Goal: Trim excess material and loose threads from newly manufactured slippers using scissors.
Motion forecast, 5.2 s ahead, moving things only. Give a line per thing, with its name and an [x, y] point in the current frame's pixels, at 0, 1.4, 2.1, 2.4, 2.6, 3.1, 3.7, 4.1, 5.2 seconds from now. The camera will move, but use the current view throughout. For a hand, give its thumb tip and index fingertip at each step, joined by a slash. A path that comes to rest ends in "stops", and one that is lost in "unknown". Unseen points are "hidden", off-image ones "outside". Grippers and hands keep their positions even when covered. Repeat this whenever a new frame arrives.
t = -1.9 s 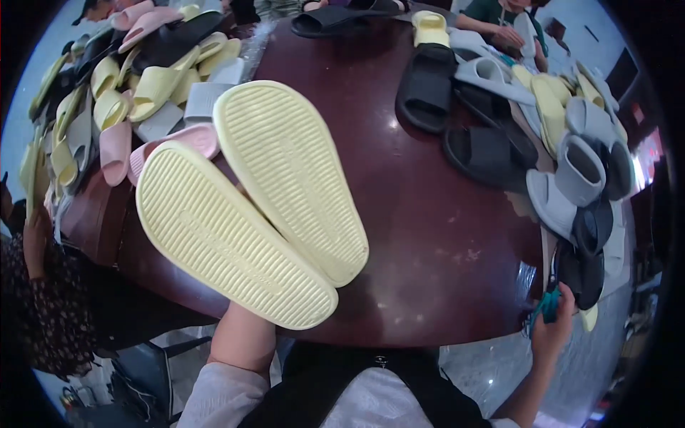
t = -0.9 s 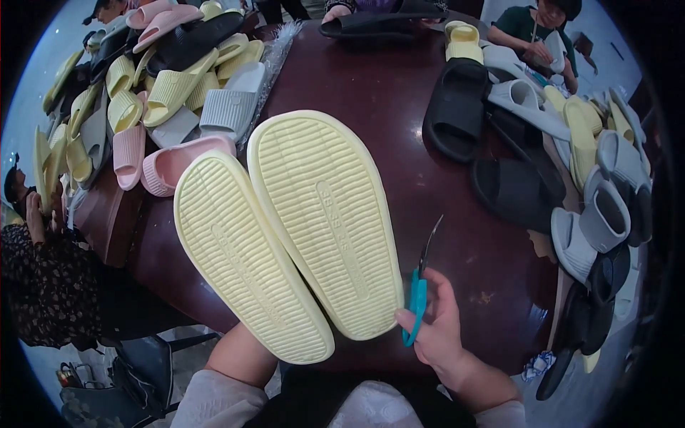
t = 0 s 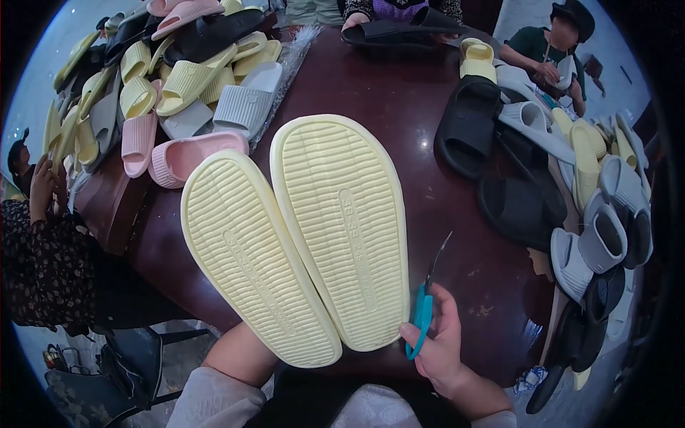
pale yellow slipper: hidden [281, 239] [352, 119] [343, 122] [339, 123] [335, 126] [310, 114] [381, 261] [362, 300]
pale yellow slipper: hidden [369, 227] [404, 103] [384, 108] [382, 108] [378, 106] [385, 103] [370, 156] [354, 233]
teal-handled scissors: [425, 300] [428, 287] [419, 284] [421, 285] [424, 283] [427, 284] [430, 282] [488, 268] [452, 268]
right hand: [400, 327]/[422, 286] [410, 307]/[429, 271] [403, 307]/[418, 274] [406, 305]/[420, 274] [410, 306]/[423, 275] [414, 305]/[425, 276] [419, 299]/[428, 273] [470, 278]/[481, 252] [436, 278]/[456, 251]

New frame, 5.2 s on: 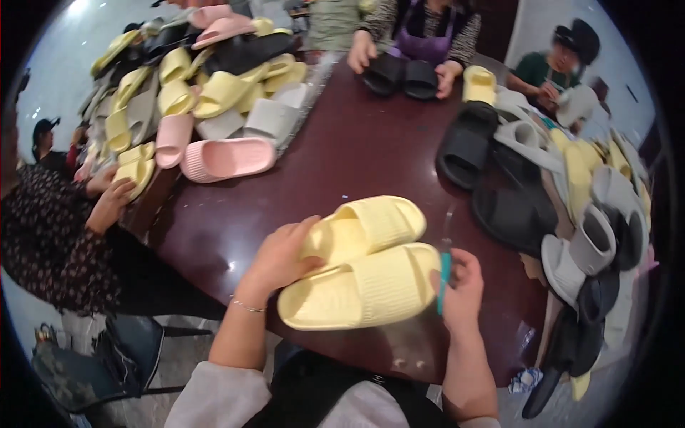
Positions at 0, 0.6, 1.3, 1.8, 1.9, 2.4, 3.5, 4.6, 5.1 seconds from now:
pale yellow slipper: [362, 289] [391, 236] [349, 224] [348, 230] [348, 230] [367, 227] [414, 212] [396, 232] [395, 243]
pale yellow slipper: [359, 230] [314, 175] [284, 112] [259, 139] [256, 137] [305, 142] [371, 128] [348, 146] [356, 154]
teal-handled scissors: [444, 265] [483, 260] [439, 281] [419, 307] [418, 307] [419, 305] [443, 300] [425, 312] [417, 318]
left hand: [319, 261]/[314, 219] [302, 229]/[294, 215] [299, 208]/[284, 180] [316, 216]/[285, 191] [320, 219]/[287, 194] [353, 243]/[335, 208] [394, 231]/[370, 190] [317, 236]/[387, 221] [319, 241]/[391, 237]
right hand: [430, 274]/[448, 251] [469, 257]/[478, 248] [428, 277]/[428, 263] [410, 296]/[407, 278] [407, 297]/[406, 279] [409, 291]/[410, 272] [439, 281]/[434, 266] [417, 291]/[424, 272] [407, 299]/[415, 275]

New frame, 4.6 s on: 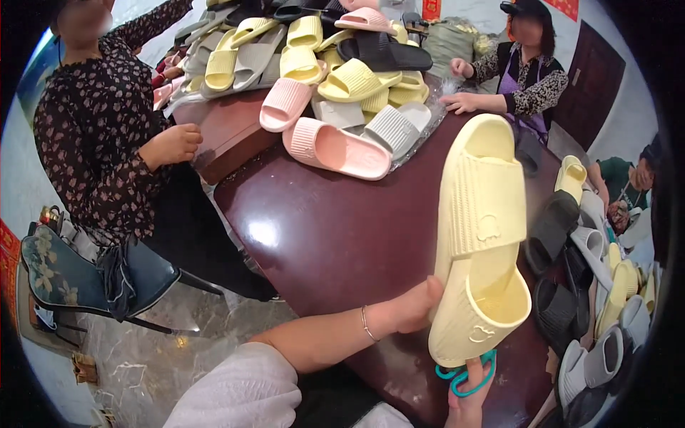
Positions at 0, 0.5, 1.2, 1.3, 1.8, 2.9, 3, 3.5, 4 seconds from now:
pale yellow slipper: [482, 294] [475, 303] [467, 301] [466, 298] [470, 275] [441, 238] [416, 235] [344, 228] [360, 249]
pale yellow slipper: [482, 203] [479, 210] [463, 213] [456, 216] [506, 184] [488, 215] [472, 216] [393, 208] [405, 221]
teal-handled scissors: [468, 370] [461, 374] [485, 354] [485, 353] [470, 343] [475, 322] [474, 320] [473, 329] [470, 329]
left hand: [429, 277]/[477, 281] [421, 279]/[470, 295] [440, 308]/[459, 290] [449, 324]/[460, 285] [445, 310]/[449, 271] [418, 238]/[428, 239] [393, 230]/[398, 228] [312, 230]/[314, 219] [325, 257]/[303, 235]
right hand: [472, 351]/[480, 335] [463, 355]/[474, 335] [471, 346]/[485, 334] [474, 344]/[486, 334] [453, 337]/[479, 323] [465, 321]/[482, 307] [463, 321]/[475, 305] [465, 329]/[474, 311] [462, 329]/[470, 311]

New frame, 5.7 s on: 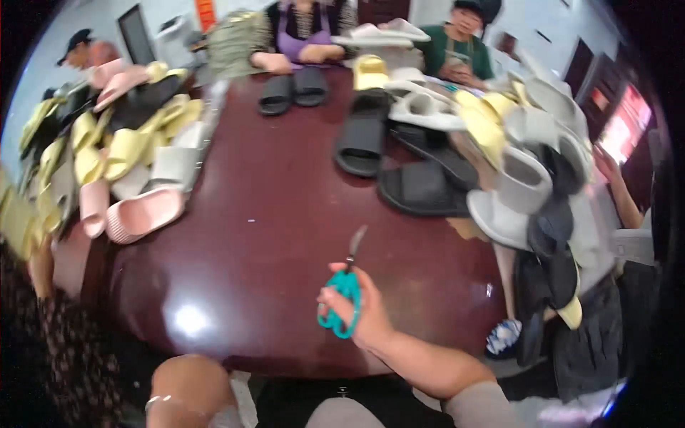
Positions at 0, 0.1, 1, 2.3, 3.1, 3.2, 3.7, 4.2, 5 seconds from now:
teal-handled scissors: [345, 287] [338, 286] [428, 206] [391, 251] [358, 250] [368, 251] [370, 264] [353, 268] [383, 244]
black slipper: [426, 189] [426, 189] [405, 192] [311, 278] [298, 278] stops
black slipper: [437, 152] [437, 152] [437, 152] [378, 210] [350, 239] stops
thin loose thread: hidden hidden hidden hidden hidden [314, 249] [307, 244] [301, 260] hidden
right hand: [325, 293]/[332, 268] [317, 296]/[326, 267] [417, 205]/[434, 186] [395, 261]/[394, 236] [364, 270]/[379, 235] [365, 272]/[383, 234] [377, 283]/[377, 243] [365, 284]/[359, 251] [383, 257]/[389, 226]

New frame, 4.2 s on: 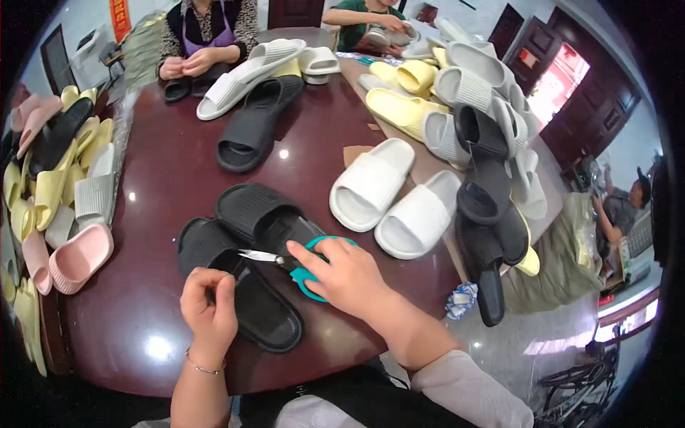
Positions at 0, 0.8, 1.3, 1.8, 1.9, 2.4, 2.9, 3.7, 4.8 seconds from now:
teal-handled scissors: [294, 264] [322, 233] [316, 235] [317, 230] [316, 228] [318, 228] [318, 241] [317, 242] [317, 247]
black slipper: [242, 287] [242, 287] [242, 287] [242, 287] [242, 287] [242, 287] [227, 277] stops
black slipper: [278, 230] [278, 230] [278, 230] [278, 230] [278, 230] [278, 230] [282, 256] stops
thin loose thread: [238, 267] hidden hidden [190, 409] hidden hidden hidden hidden hidden
left hand: [232, 276]/[228, 280] [105, 316]/[113, 310] [101, 358]/[102, 360] [180, 422]/[179, 414] [188, 427]/[186, 415] [267, 320]/[244, 264] [261, 254]/[232, 223] [197, 361]/[182, 348] [248, 257]/[229, 217]
right hand: [311, 278]/[296, 246] [324, 247]/[324, 214] [319, 247]/[320, 213] [319, 243]/[323, 208] [316, 243]/[322, 209] [314, 243]/[324, 209] [307, 257]/[313, 220] stops

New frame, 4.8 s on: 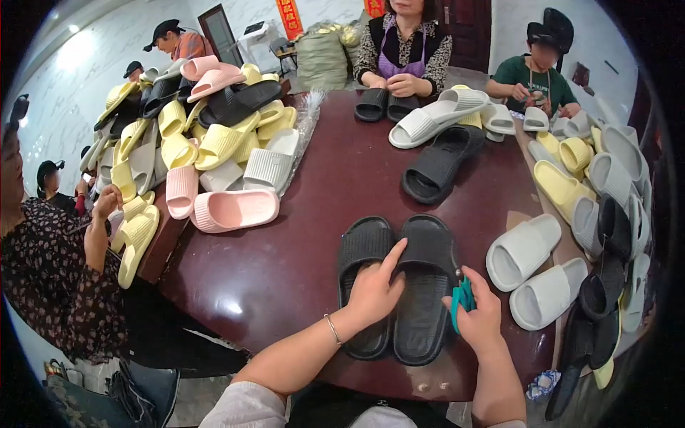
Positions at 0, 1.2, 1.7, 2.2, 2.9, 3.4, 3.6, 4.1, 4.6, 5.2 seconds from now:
teal-handled scissors: [461, 291] [410, 318] [399, 320] [400, 327] [421, 316] [418, 318] [422, 316] [402, 323] [397, 356] [345, 327]
black slipper: [365, 287] [385, 269] [393, 280] [391, 277] [392, 276] [391, 276] [389, 277] [391, 278] [389, 276] [393, 251]
black slipper: [424, 289] [318, 259] [327, 261] [327, 261] [328, 263] [329, 264] [326, 264] [331, 264] [337, 264] [342, 257]
blue-bordered white size sticker: hidden [391, 328] [384, 332] [386, 328] [386, 329] [387, 327] [385, 328] [387, 329] [370, 356] hidden
left hand: [399, 279]/[399, 239] [342, 269]/[357, 257] [338, 263]/[353, 251] [345, 256]/[361, 244] [353, 249]/[370, 238] [372, 250]/[387, 238] [366, 248]/[383, 237] [357, 245]/[376, 235] [338, 252]/[357, 243] [338, 266]/[357, 257]
right hand: [448, 301]/[465, 270] [405, 328]/[412, 301] [399, 333]/[404, 305] [398, 338]/[404, 311] [407, 331]/[418, 300] [409, 331]/[419, 299] [412, 329]/[426, 292] [397, 336]/[412, 294] [385, 361]/[399, 326] [351, 342]/[351, 297]

